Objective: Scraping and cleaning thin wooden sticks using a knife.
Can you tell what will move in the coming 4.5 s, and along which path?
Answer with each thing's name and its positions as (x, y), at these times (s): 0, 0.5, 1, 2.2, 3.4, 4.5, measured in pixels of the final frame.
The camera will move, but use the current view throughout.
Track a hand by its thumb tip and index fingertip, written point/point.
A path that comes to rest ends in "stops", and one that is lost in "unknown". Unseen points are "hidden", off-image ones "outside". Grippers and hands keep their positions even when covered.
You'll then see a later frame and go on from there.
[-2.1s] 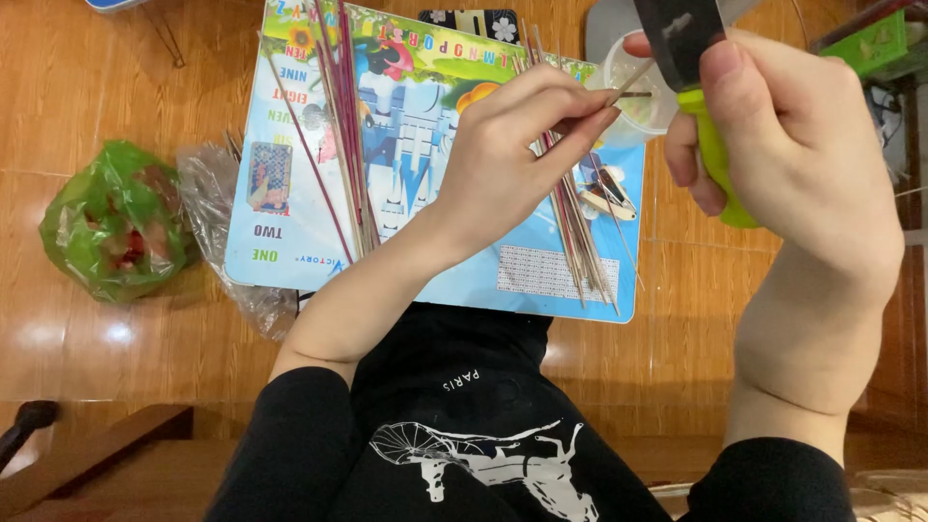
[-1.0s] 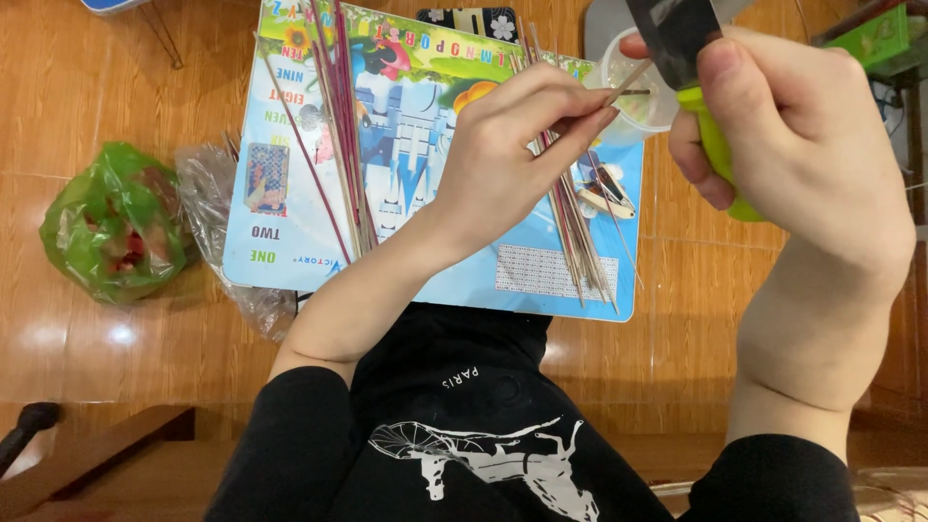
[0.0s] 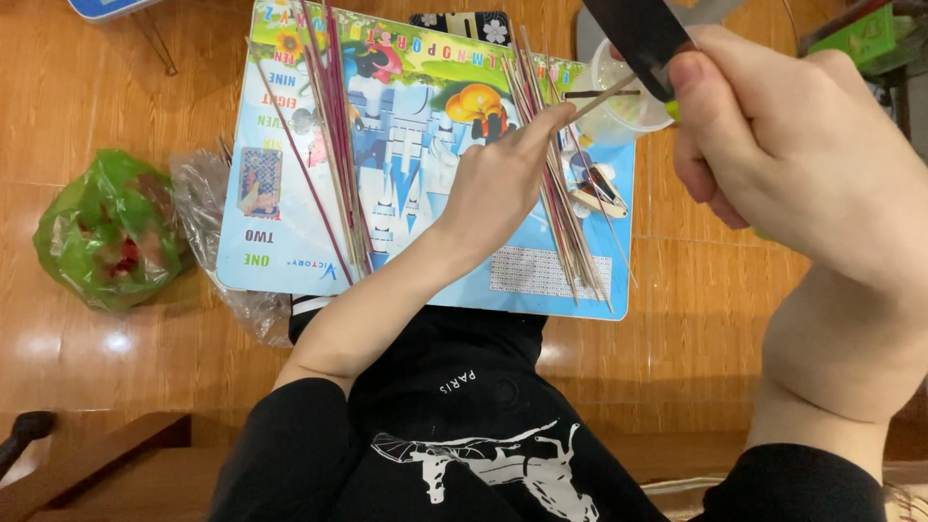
knife with lime-green handle: (664, 75) (675, 18) outside outside outside outside
thin tan wooden stick: (577, 116) (581, 104) (584, 95) (575, 91) (564, 94) (528, 108)
left hand: (544, 145)/(566, 104) (555, 154)/(555, 83) (512, 163)/(536, 120) (509, 167)/(530, 135) (503, 158)/(518, 129) (482, 180)/(491, 159)
right hand: (688, 58)/(654, 90) (692, 11)/(675, 56) outside/(738, 67) (670, 69)/outside (646, 54)/(662, 5) (650, 56)/outside

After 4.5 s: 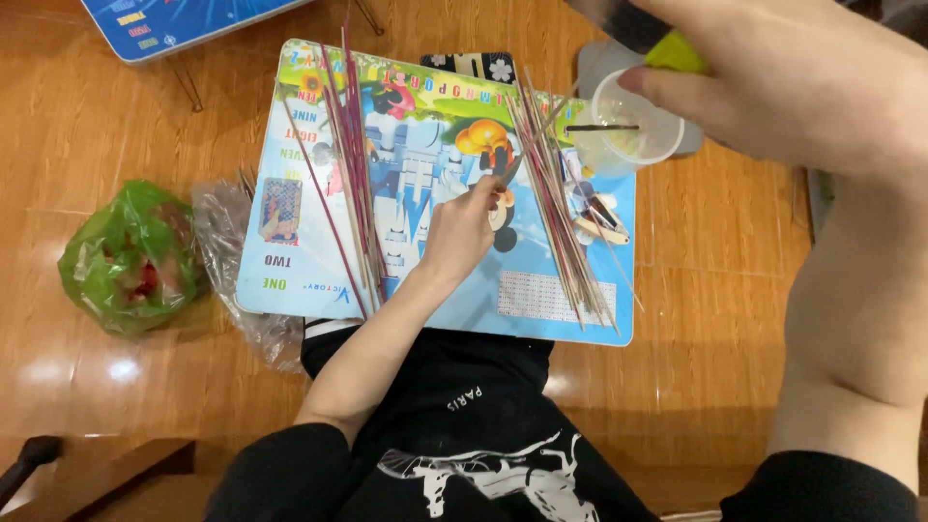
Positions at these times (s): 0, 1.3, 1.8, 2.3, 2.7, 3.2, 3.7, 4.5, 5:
knife with lime-green handle: (648, 35) (620, 17) outside outside (570, 9) (602, 58) (478, 62) (533, 224) (582, 267)
thin tan wooden stick: (531, 142) (525, 123) (511, 105) (512, 99) (503, 108) (524, 127) (515, 101) (510, 177) (508, 196)
left hand: (489, 208)/(497, 189) (487, 207)/(499, 190) (475, 194)/(483, 182) (478, 189)/(484, 173) (471, 189)/(478, 171) (472, 190)/(481, 169) (541, 111)/(515, 55) unknown
right hand: (635, 95)/(623, 14) (662, 58)/outside (632, 73)/outside (622, 71)/outside (616, 72)/outside (629, 116)/outside (531, 140)/(553, 12) (534, 245)/(568, 185) (566, 285)/(597, 240)

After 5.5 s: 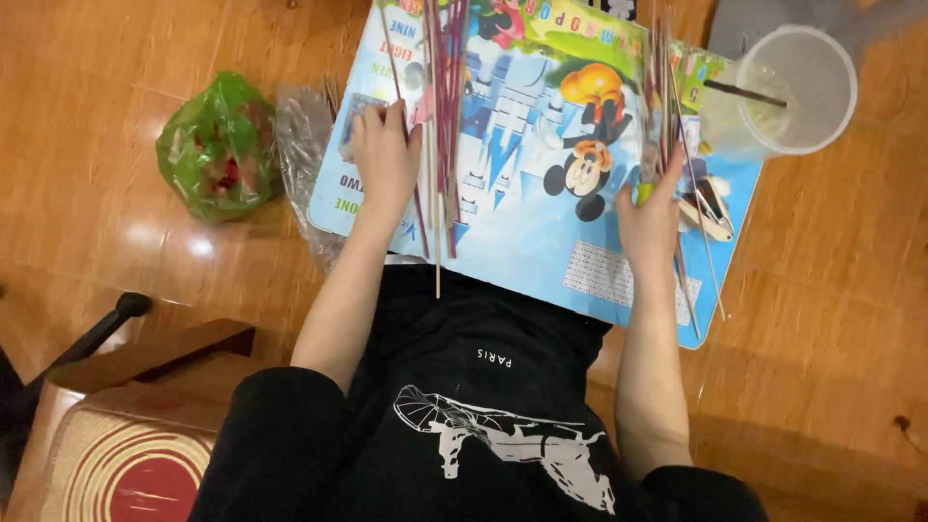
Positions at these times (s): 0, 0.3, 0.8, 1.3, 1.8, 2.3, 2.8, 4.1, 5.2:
knife with lime-green handle: (647, 171) (630, 191) (633, 149) (719, 91) (743, 102) (722, 113) (747, 137) (810, 143) (799, 148)
thin red-dyed wooden stick: (402, 116) (390, 104) (530, 156) (600, 184) (664, 190) (725, 181) (680, 164) (658, 164) (682, 176)
left hand: (415, 127)/(398, 103) (390, 102)/(382, 73) (514, 171)/(521, 146) (549, 221)/(564, 198) (575, 226)/(591, 202) (711, 160)/(727, 103) (639, 95)/(628, 66) (621, 181)/(636, 145) (635, 195)/(654, 160)
right hand: (624, 190)/(682, 147) (607, 211)/(661, 167) (627, 172)/(664, 123) (715, 116)/(755, 40) (680, 133)/(704, 58) (676, 142)/(686, 93) (750, 202)/(907, 45) (795, 190)/(852, 59) (801, 190)/(842, 66)

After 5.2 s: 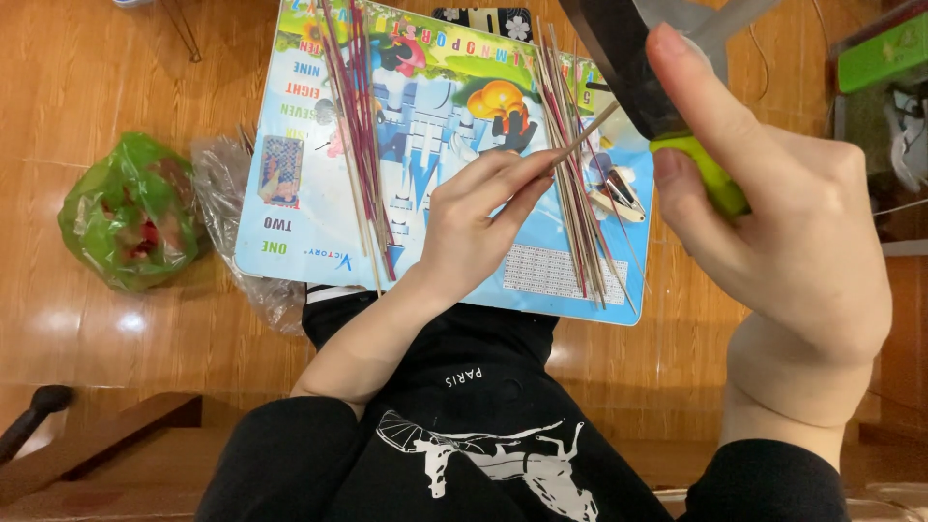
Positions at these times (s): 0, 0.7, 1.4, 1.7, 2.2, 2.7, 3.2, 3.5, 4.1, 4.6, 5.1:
knife with lime-green handle: (655, 113) (658, 106) (666, 81) (677, 71) (657, 62) (685, 34) (687, 19) outside outside outside outside
thin red-dyed wooden stick: (566, 151) (568, 147) (560, 146) (560, 143) (555, 139) (556, 100) (538, 110) (527, 90) (534, 85) (542, 77) (526, 88)
left hand: (546, 183)/(553, 148) (548, 182)/(559, 147) (543, 183)/(551, 150) (530, 184)/(546, 151) (525, 177)/(545, 150) (519, 143)/(546, 105) (500, 163)/(501, 129) (486, 149)/(494, 133) (493, 153)/(498, 132) (491, 158)/(501, 133) (496, 167)/(499, 143)
right hand: (669, 150)/(667, 39) (672, 144)/(671, 35) (679, 137)/(680, 2) (690, 139)/outside (677, 127)/outside (701, 81)/outside (702, 74)/outside (701, 27)/outside (714, 9)/outside (705, 7)/outside (686, 47)/outside

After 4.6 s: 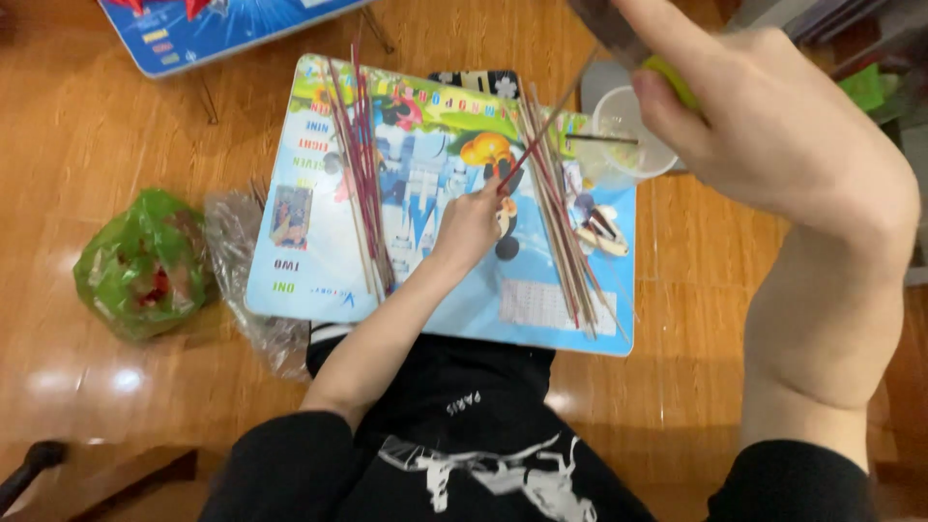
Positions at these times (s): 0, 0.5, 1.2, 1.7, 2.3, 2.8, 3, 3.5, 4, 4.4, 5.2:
knife with lime-green handle: (629, 46) (618, 68) (602, 74) (627, 67) (623, 65) (741, 85) (596, 55) (622, 73) (633, 50) (582, 87) (512, 165)
thin red-dyed wooden stick: (532, 145) (536, 152) (525, 154) (524, 162) (521, 155) (515, 140) (509, 149) (513, 158) (519, 146) (517, 148) (515, 110)
left hand: (491, 214)/(499, 192) (496, 221)/(498, 201) (481, 218)/(488, 203) (478, 219)/(482, 210) (477, 223)/(481, 213) (471, 201)/(477, 187) (469, 210)/(475, 199) (474, 217)/(481, 203) (479, 214)/(483, 203) (481, 212)/(481, 202) (531, 111)/(519, 96)
right hand: (643, 89)/outside (634, 117)/outside (641, 116)/(616, 18) (641, 106)/(637, 54) (619, 103)/(612, 58) (650, 77)/(662, 58) (613, 80)/(621, 57) (632, 97)/(626, 61) (635, 85)/(633, 35) (590, 120)/(595, 23) (505, 193)/(533, 122)

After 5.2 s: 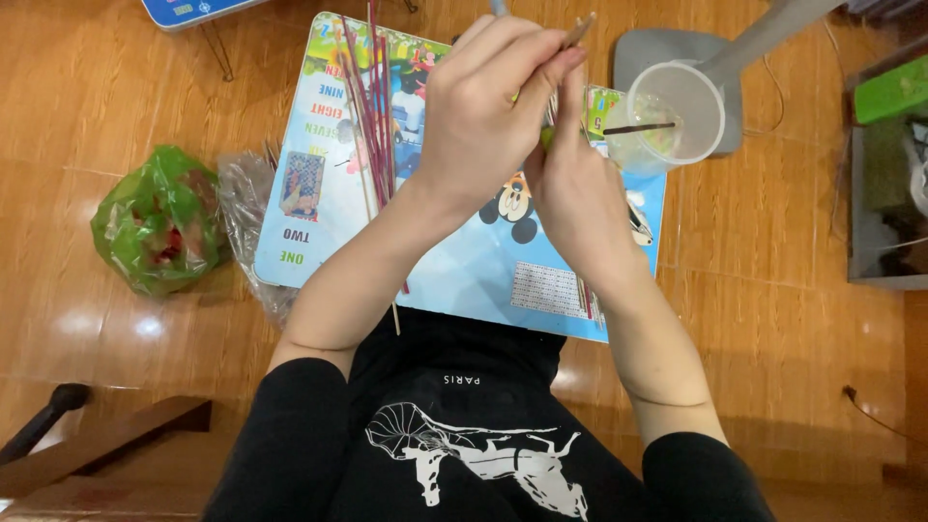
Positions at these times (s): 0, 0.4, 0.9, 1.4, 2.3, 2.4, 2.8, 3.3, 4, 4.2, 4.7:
knife with lime-green handle: (542, 119) (573, 155) (603, 191) (626, 218) (566, 198) (551, 219) (566, 224) (584, 243) (563, 224) (568, 229) (729, 119)
thin red-dyed wooden stick: (558, 51) (548, 33) (535, 65) (556, 138) (569, 186) (569, 186) (569, 186) hidden hidden hidden hidden
thin pale wooden stick: hidden hidden hidden hidden hidden hidden hidden (400, 173) (489, 172) (488, 170) (545, 162)
left hand: (573, 54)/(561, 35) (566, 40)/(557, 18) outside unknown
right hand: (532, 150)/(572, 69) (520, 158)/(535, 113) (523, 141)/(555, 75) (618, 240)/(660, 195) (560, 219)/(593, 172) (551, 238)/(582, 189) (560, 245)/(590, 199) (572, 263)/(608, 218) (549, 252)/(566, 195) (555, 259)/(573, 194) (669, 148)/(767, 84)

